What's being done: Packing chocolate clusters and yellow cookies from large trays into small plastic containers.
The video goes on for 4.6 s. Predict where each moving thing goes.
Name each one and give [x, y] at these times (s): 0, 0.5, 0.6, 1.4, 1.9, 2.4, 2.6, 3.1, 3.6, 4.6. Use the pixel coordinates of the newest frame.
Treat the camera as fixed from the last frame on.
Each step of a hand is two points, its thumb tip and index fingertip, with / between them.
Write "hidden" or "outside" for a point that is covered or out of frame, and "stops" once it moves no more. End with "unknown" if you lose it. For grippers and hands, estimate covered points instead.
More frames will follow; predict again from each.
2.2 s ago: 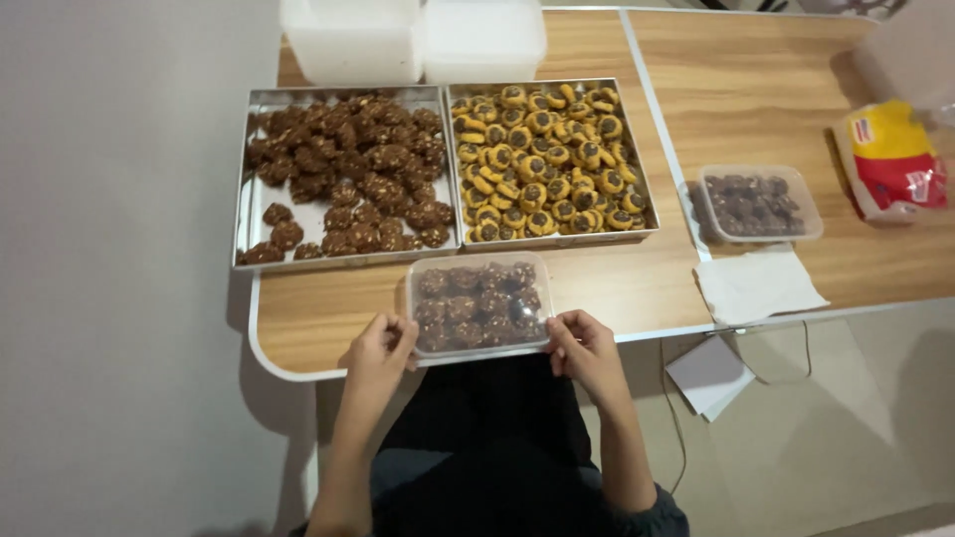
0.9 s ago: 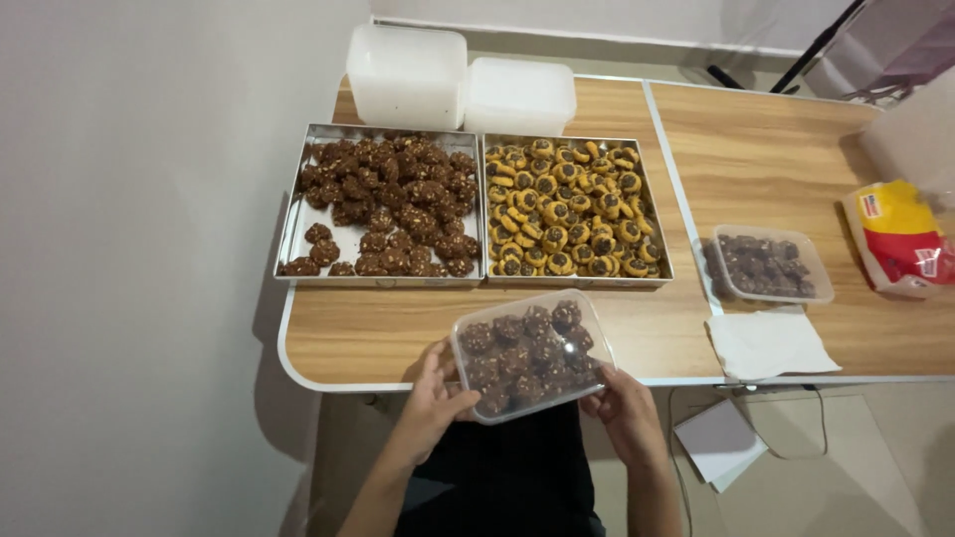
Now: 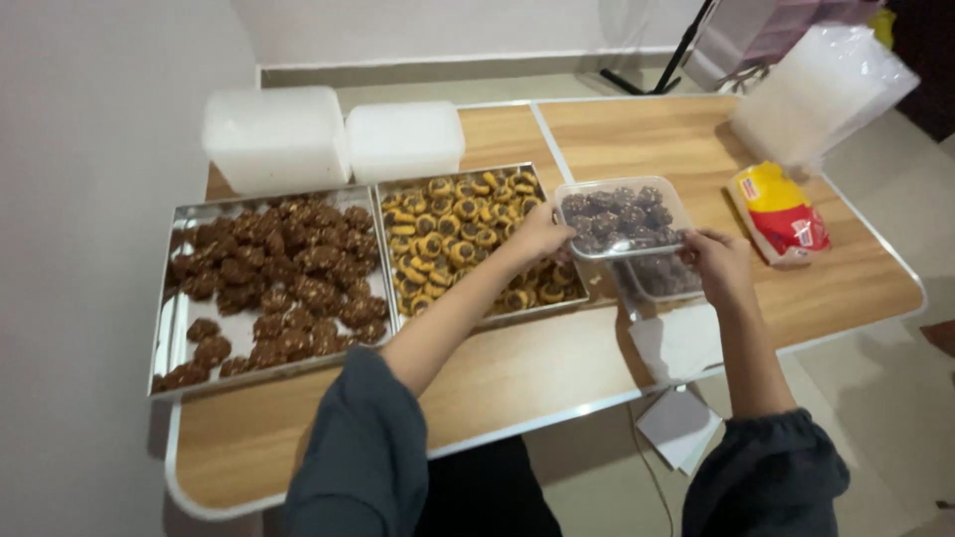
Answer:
clear lidded plastic container of chocolate clusters: [622, 216] [638, 189] [635, 193] [644, 203] [649, 201] [653, 210] stops
left hand: [578, 234]/[576, 219] [598, 208]/[592, 204] [599, 211]/[590, 207] [616, 225]/[589, 192] [628, 219]/[600, 186] [608, 227]/[619, 201] [499, 255]/[506, 210] [187, 451]/[170, 428] [225, 419]/[216, 405] [258, 300]/[263, 268]
right hand: [684, 232]/[682, 234] [694, 189]/[690, 196] [686, 195]/[683, 203] [728, 227]/[739, 243] [721, 248]/[726, 245] [778, 285]/[792, 270] [740, 403]/[766, 392] [543, 473]/[553, 447] [498, 469]/[503, 455] [505, 473]/[504, 457]

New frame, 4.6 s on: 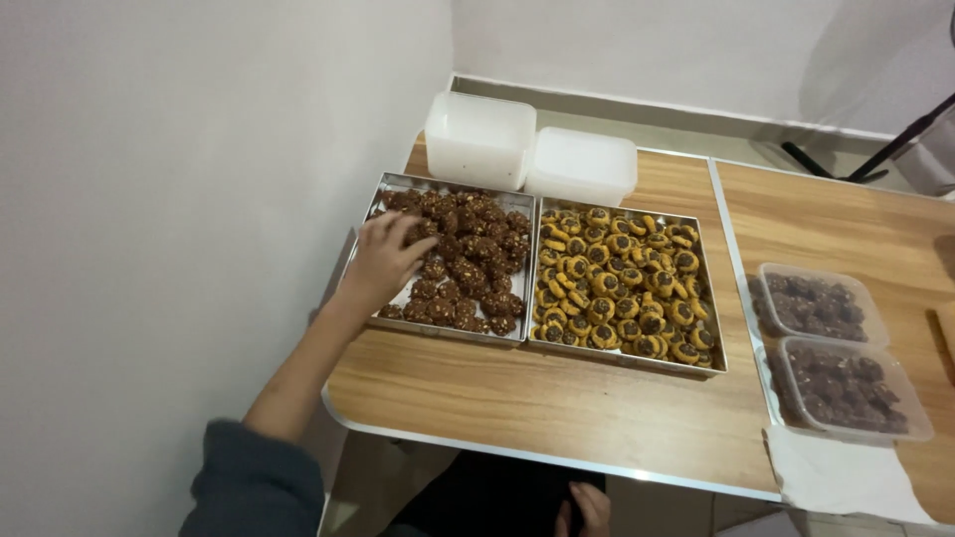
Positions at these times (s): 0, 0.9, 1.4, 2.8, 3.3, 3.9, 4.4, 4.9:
left hand: [420, 262]/[434, 237] [394, 275]/[401, 274] [396, 284]/[396, 279] [406, 255]/[392, 275] [375, 245]/[400, 237] [400, 230]/[410, 229] [377, 245]/[361, 257] [369, 219]/[422, 199]

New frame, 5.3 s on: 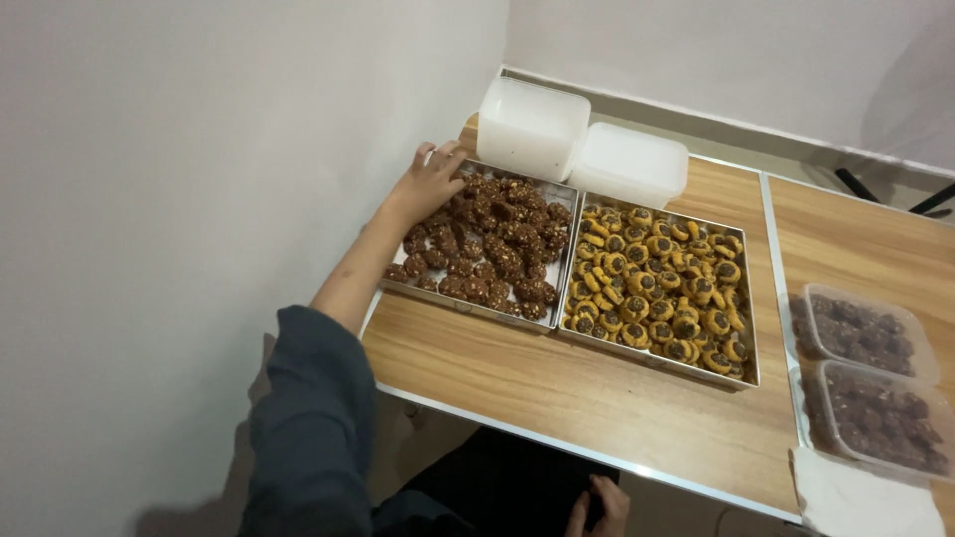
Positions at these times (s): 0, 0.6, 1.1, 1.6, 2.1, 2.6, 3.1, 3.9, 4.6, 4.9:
left hand: [430, 193]/[448, 190] [376, 247]/[402, 232] [413, 217]/[434, 216] [420, 205]/[428, 203] [439, 211]/[417, 221] [446, 199]/[424, 196] [440, 190]/[449, 189] [455, 214]/[453, 206] [448, 227]/[466, 232] [476, 228]/[475, 221]

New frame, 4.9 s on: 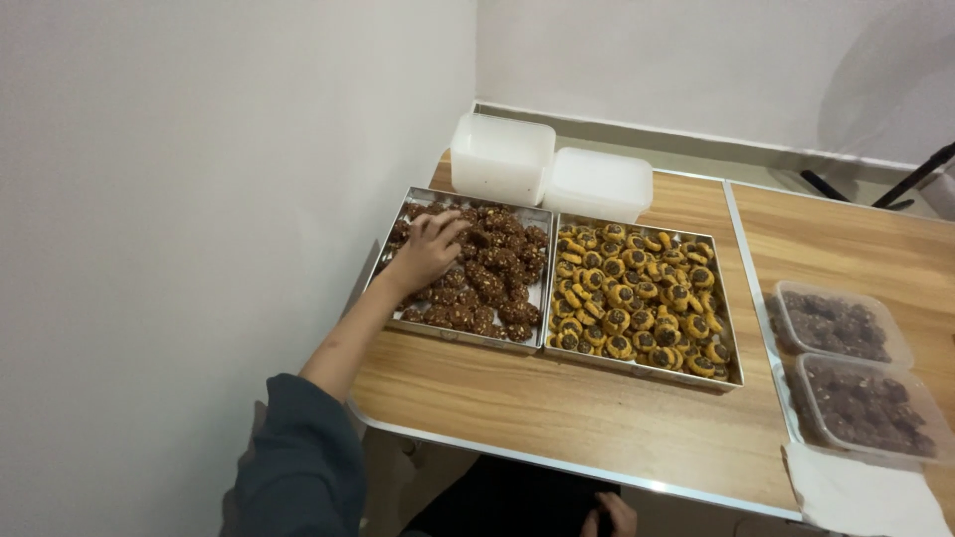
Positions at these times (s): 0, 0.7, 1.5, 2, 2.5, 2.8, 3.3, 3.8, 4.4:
left hand: [458, 257]/[456, 250] [435, 272]/[421, 263] [421, 247]/[421, 242] [433, 241]/[431, 236] [452, 224]/[443, 223] [465, 244]/[448, 234] [474, 234]/[466, 226] [478, 229]/[478, 229] [505, 254]/[499, 245]

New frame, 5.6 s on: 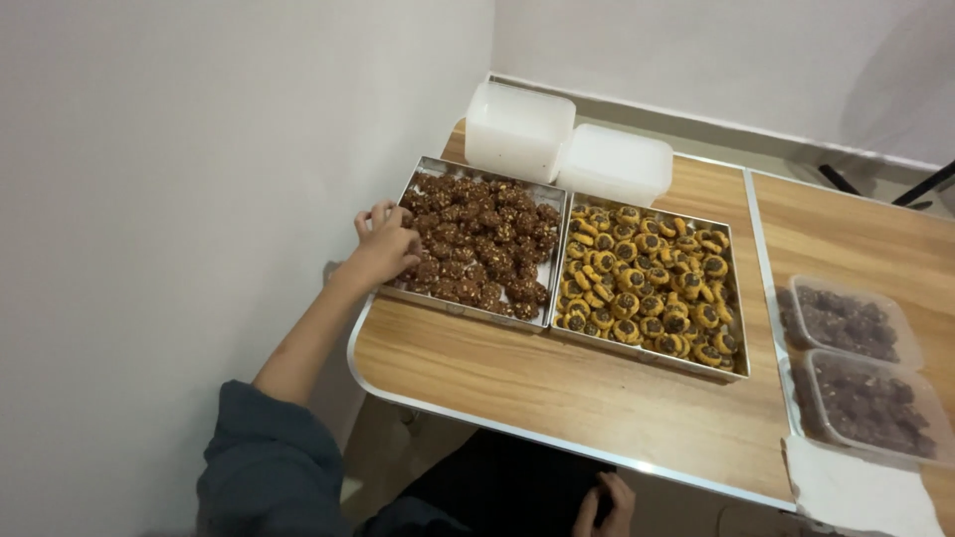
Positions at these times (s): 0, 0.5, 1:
left hand: [421, 261]/[414, 262] [497, 143]/[510, 141] [492, 145]/[511, 131]
right hand: [598, 490]/[603, 475] [602, 494]/[606, 480] [632, 454]/[632, 471]

